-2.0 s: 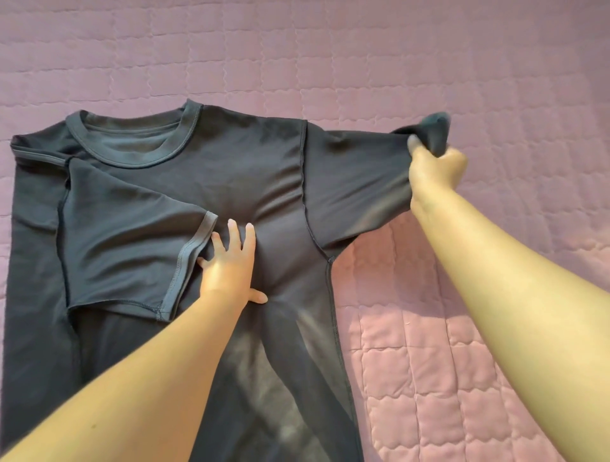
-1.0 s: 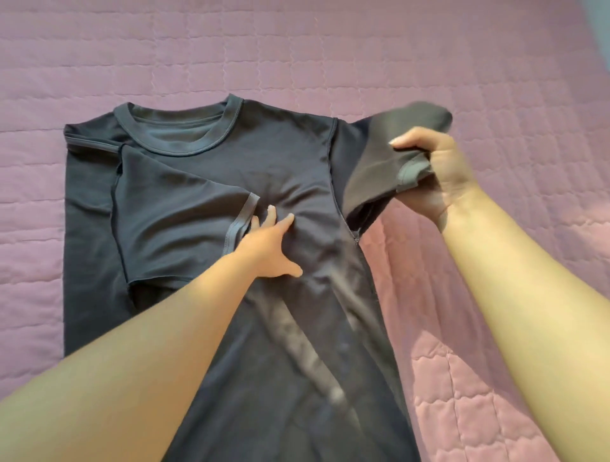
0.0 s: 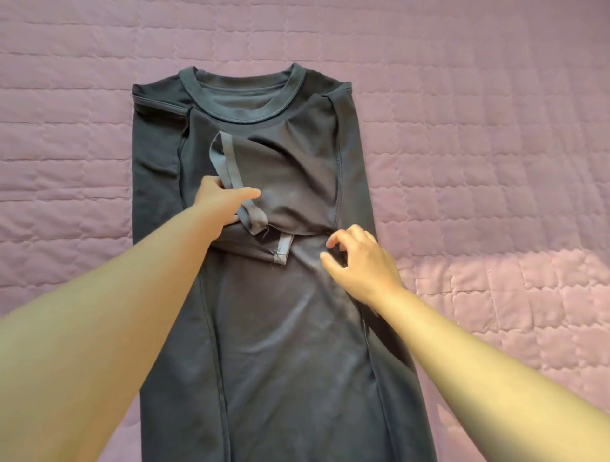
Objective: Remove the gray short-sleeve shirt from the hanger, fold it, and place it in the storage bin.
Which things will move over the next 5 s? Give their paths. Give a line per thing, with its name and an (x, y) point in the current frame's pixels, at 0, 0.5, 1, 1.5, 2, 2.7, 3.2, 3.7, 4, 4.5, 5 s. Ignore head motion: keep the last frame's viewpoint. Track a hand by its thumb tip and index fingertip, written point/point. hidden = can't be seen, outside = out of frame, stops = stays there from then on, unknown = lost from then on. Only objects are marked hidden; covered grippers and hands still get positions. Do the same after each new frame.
gray short-sleeve shirt: (272, 276) (273, 259) (274, 249) (270, 271) (268, 277) (285, 295) (273, 288) (268, 287) (266, 292) (266, 290) (250, 274)
left hand: (261, 192)/(240, 188) (265, 172)/(243, 189) (242, 185)/(239, 196) (258, 207)/(249, 197) (356, 287)/(352, 281) (309, 219)/(300, 196) (244, 232)/(242, 221) (281, 412)/(261, 360) outside/(222, 453) outside (128, 378)/(132, 389)
right hand: (327, 252)/(331, 241) (354, 100)/(332, 77) (345, 92)/(350, 73) (335, 239)/(335, 200) (387, 378)/(386, 361) outside/(363, 440) outside/(348, 460) (339, 409)/(341, 357) outside/(349, 435) outside/(352, 446) (392, 329)/(391, 339)

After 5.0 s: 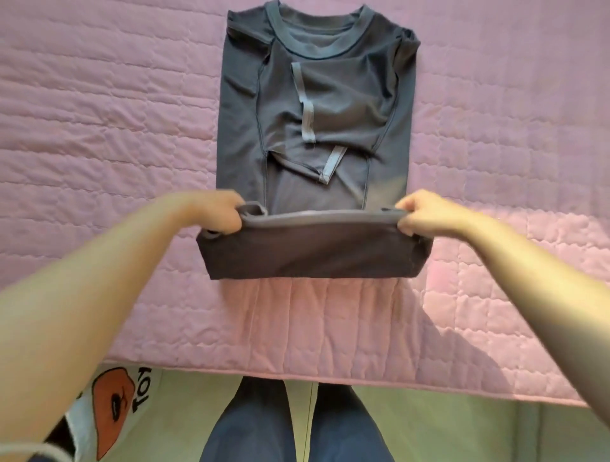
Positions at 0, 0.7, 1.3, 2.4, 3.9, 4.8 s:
gray short-sleeve shirt: (315, 167) (316, 141) (315, 135) (316, 235) (321, 166) (181, 305)
left hand: (222, 224)/(228, 228) (246, 142)/(241, 149) (248, 170)/(223, 174) (220, 288)/(223, 290) (247, 137)/(225, 150) (65, 339)/(120, 329)
right hand: (410, 229)/(408, 232) (387, 159)/(390, 165) (386, 179)/(400, 187) (440, 318)/(414, 300) (394, 156)/(409, 176) (249, 255)/(240, 270)

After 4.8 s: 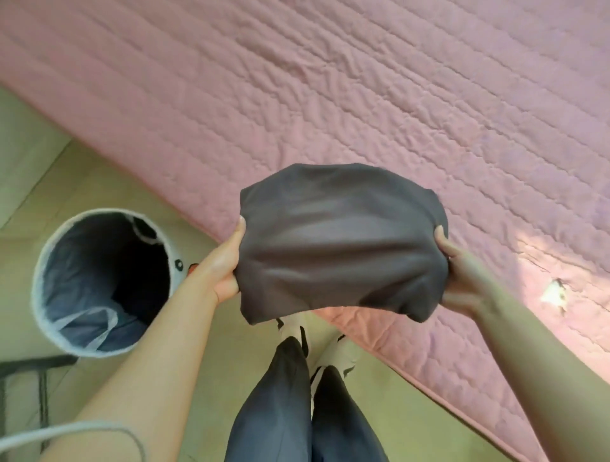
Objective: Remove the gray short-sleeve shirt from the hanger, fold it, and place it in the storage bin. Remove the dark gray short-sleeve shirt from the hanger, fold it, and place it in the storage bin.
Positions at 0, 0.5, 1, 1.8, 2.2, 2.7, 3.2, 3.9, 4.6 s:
gray short-sleeve shirt: (341, 238) (148, 289) (90, 279) (148, 273) (137, 275) (160, 274) (122, 293) (122, 293) hidden
left hand: (243, 215)/(274, 232) (57, 320)/(95, 314) (26, 318)/(66, 319) (116, 307)/(119, 315) (147, 292)/(119, 270) (173, 309)/(128, 283) (100, 281)/(109, 282) unknown
right hand: (433, 224)/(404, 234) (196, 231)/(191, 252) (94, 233)/(117, 242) (159, 238)/(177, 223) (165, 273)/(122, 263) (197, 265)/(158, 242) (74, 270)/(76, 269) unknown

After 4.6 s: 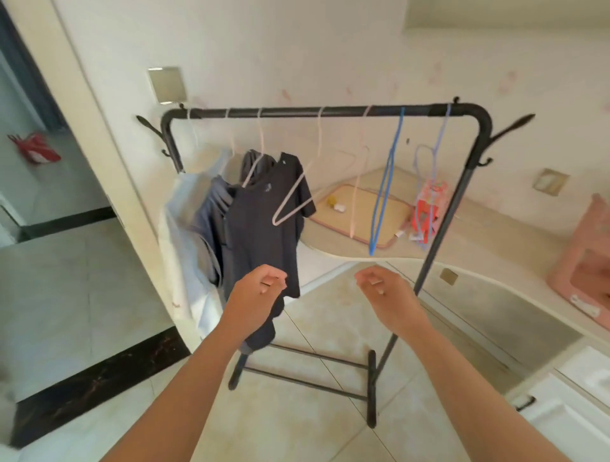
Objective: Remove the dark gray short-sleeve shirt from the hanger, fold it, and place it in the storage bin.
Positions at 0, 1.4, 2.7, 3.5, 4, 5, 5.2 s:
dark gray short-sleeve shirt: (265, 233) (295, 253) (313, 324) (309, 311) (288, 306) (246, 275) (253, 277)
pale pink wire hanger: (259, 160) (252, 156) (284, 213) (306, 249) (270, 199) (275, 175) (271, 167)
left hand: (280, 279)/(288, 278) (252, 204)/(262, 197) (275, 209)/(287, 211) (255, 204)/(264, 211) (251, 200)/(248, 210) (217, 176)/(223, 186) (227, 179)/(232, 190)
right hand: (361, 276)/(354, 279) (268, 157)/(271, 151) (312, 205)/(309, 219) (343, 267)/(340, 277) (305, 194)/(296, 211) (283, 164)/(286, 166) (281, 165)/(289, 166)

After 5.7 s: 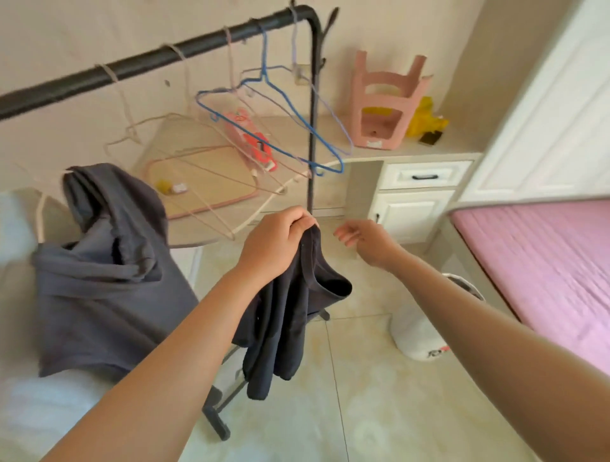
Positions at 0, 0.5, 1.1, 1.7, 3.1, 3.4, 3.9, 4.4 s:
dark gray short-sleeve shirt: (286, 310) (455, 315) outside outside outside outside outside outside
left hand: (309, 216)/(312, 231) (514, 224)/(505, 238) outside outside outside outside outside outside
right hand: (369, 240)/(338, 238) (498, 355)/(488, 340) outside outside outside outside outside outside

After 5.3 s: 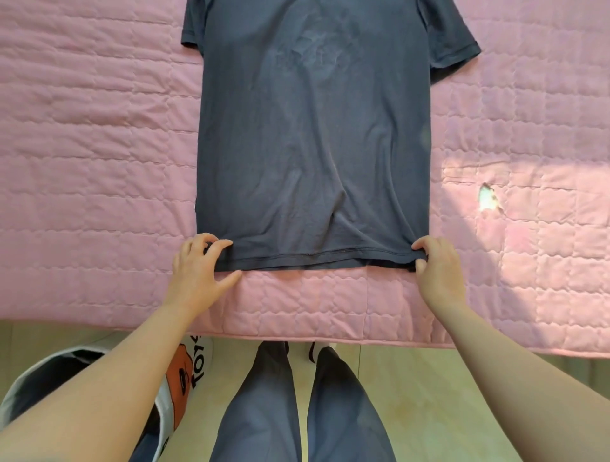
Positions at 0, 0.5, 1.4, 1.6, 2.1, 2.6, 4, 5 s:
dark gray short-sleeve shirt: (315, 119) (313, 121) (314, 122) (312, 125) (312, 128) (318, 166) (317, 147) (293, 138)
left hand: (236, 273)/(227, 246) (219, 267)/(208, 249) (185, 265)/(184, 249) (201, 257)/(193, 241) (156, 271)/(173, 251) (176, 337)/(190, 312) (208, 47)/(211, 44) (144, 11)/(150, 14)
right hand: (426, 265)/(417, 250) (451, 265)/(457, 248) (433, 256)/(440, 248) (439, 237)/(447, 242) (469, 279)/(444, 266) (457, 322)/(440, 313) (231, 79)/(231, 48) (176, 52)/(171, 51)

